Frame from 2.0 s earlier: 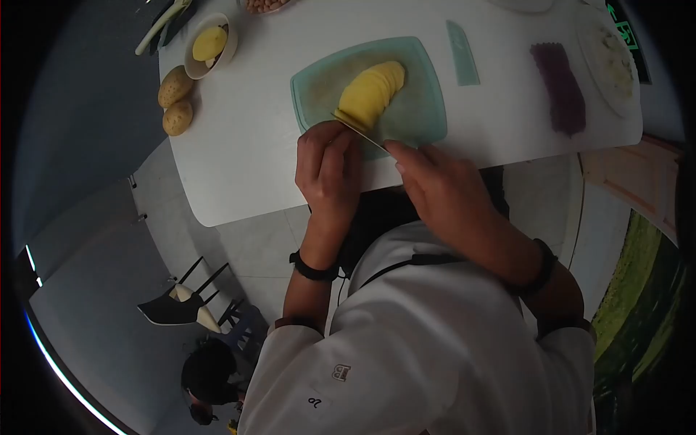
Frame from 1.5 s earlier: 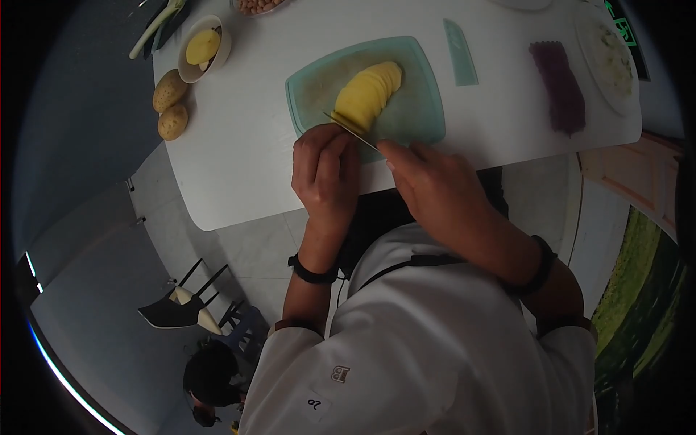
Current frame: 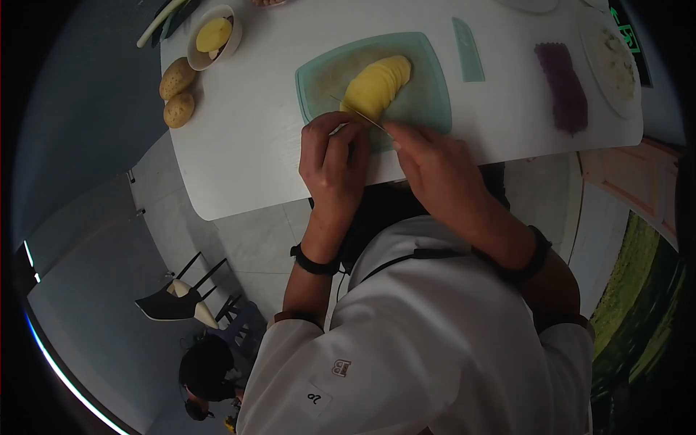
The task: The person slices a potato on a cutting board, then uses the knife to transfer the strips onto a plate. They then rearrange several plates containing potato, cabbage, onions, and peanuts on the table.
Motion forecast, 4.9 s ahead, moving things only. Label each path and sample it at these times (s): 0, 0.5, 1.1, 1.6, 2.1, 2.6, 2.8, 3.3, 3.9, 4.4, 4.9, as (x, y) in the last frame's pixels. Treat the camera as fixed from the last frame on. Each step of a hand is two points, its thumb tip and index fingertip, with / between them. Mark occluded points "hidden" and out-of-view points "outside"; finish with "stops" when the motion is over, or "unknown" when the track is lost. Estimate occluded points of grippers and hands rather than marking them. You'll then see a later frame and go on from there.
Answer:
right hand: (394, 147)/(391, 126) (395, 150)/(390, 127) (396, 151)/(390, 127) (395, 147)/(393, 128) (408, 159)/(395, 135) (407, 164)/(398, 137) (410, 165)/(395, 138) (412, 159)/(399, 136) (399, 155)/(396, 139) (397, 150)/(392, 133) (393, 145)/(392, 133)

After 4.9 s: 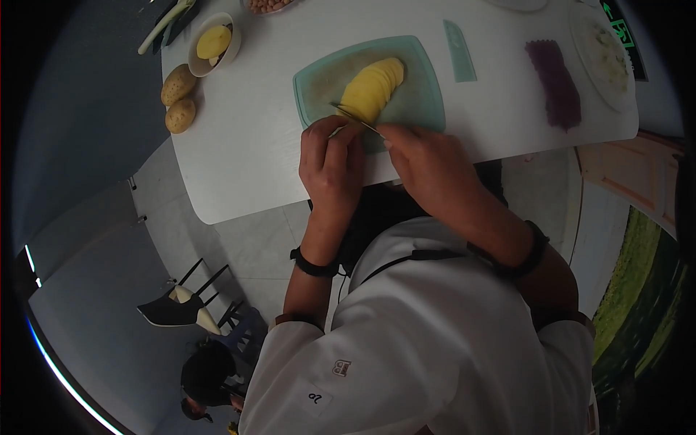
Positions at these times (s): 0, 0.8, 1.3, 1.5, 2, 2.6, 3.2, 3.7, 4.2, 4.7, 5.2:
small kitchen knife: (362, 122) (368, 127) (376, 126) (376, 126) (371, 130) (368, 133) (367, 127) (364, 123) (371, 126) (371, 130) (377, 128)
right hand: (390, 146)/(388, 134) (403, 157)/(397, 137) (412, 153)/(401, 133) (416, 157)/(407, 139) (409, 160)/(395, 138) (408, 164)/(394, 140) (407, 154)/(400, 138) (398, 151)/(389, 133) (405, 153)/(395, 133) (409, 162)/(402, 142) (414, 156)/(400, 137)

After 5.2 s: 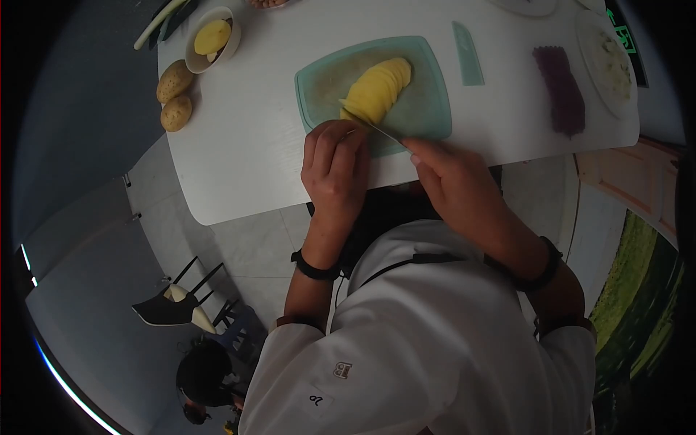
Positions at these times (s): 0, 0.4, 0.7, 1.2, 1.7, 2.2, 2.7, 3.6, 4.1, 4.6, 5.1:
left hand: (358, 138)/(361, 132) (359, 141)/(359, 132) (366, 139)/(355, 122) (367, 138)/(351, 112) (365, 137)/(356, 115) (363, 138)/(356, 118) (359, 139)/(359, 134) stops
right hand: (418, 160)/(405, 139) (421, 161)/(407, 139) (418, 160)/(404, 138) (419, 159)/(405, 139) (419, 159)/(405, 138) (422, 168)/(414, 149) (418, 166)/(404, 144) (416, 167)/(401, 143) (410, 166)/(402, 141) (409, 165)/(397, 142) (404, 166)/(399, 146)

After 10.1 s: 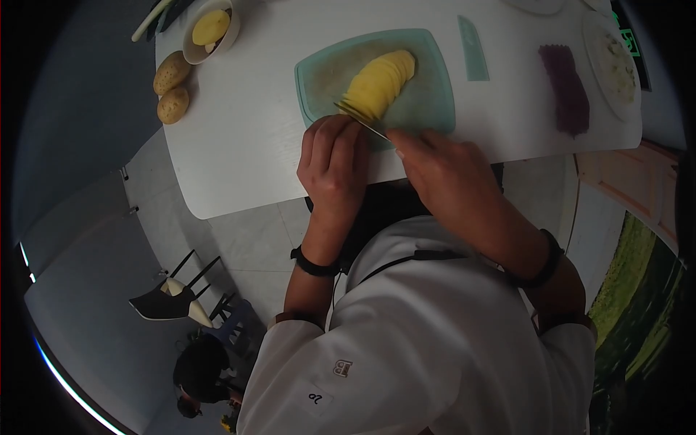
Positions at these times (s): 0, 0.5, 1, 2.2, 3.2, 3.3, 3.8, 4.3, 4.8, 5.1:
right hand: (411, 160)/(402, 137) (402, 153)/(395, 130) (402, 156)/(395, 130) (403, 161)/(395, 134) (405, 163)/(396, 136) (404, 162)/(396, 136) (401, 156)/(394, 133) (405, 152)/(392, 128) (405, 155)/(391, 128) (408, 160)/(393, 134)

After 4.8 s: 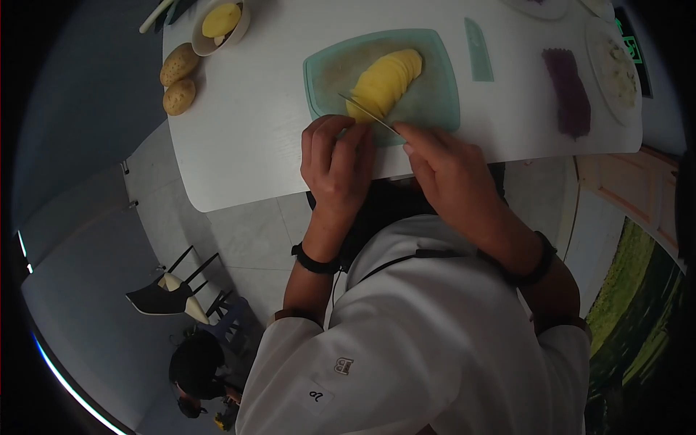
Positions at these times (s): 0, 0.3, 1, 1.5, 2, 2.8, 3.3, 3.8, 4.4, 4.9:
right hand: (412, 151)/(399, 124) (415, 157)/(401, 130) (416, 160)/(402, 134) (414, 160)/(400, 135) (406, 151)/(401, 131) (407, 147)/(401, 124) (410, 143)/(398, 121) (411, 148)/(403, 125) (414, 139)/(403, 118) (423, 150)/(412, 129)

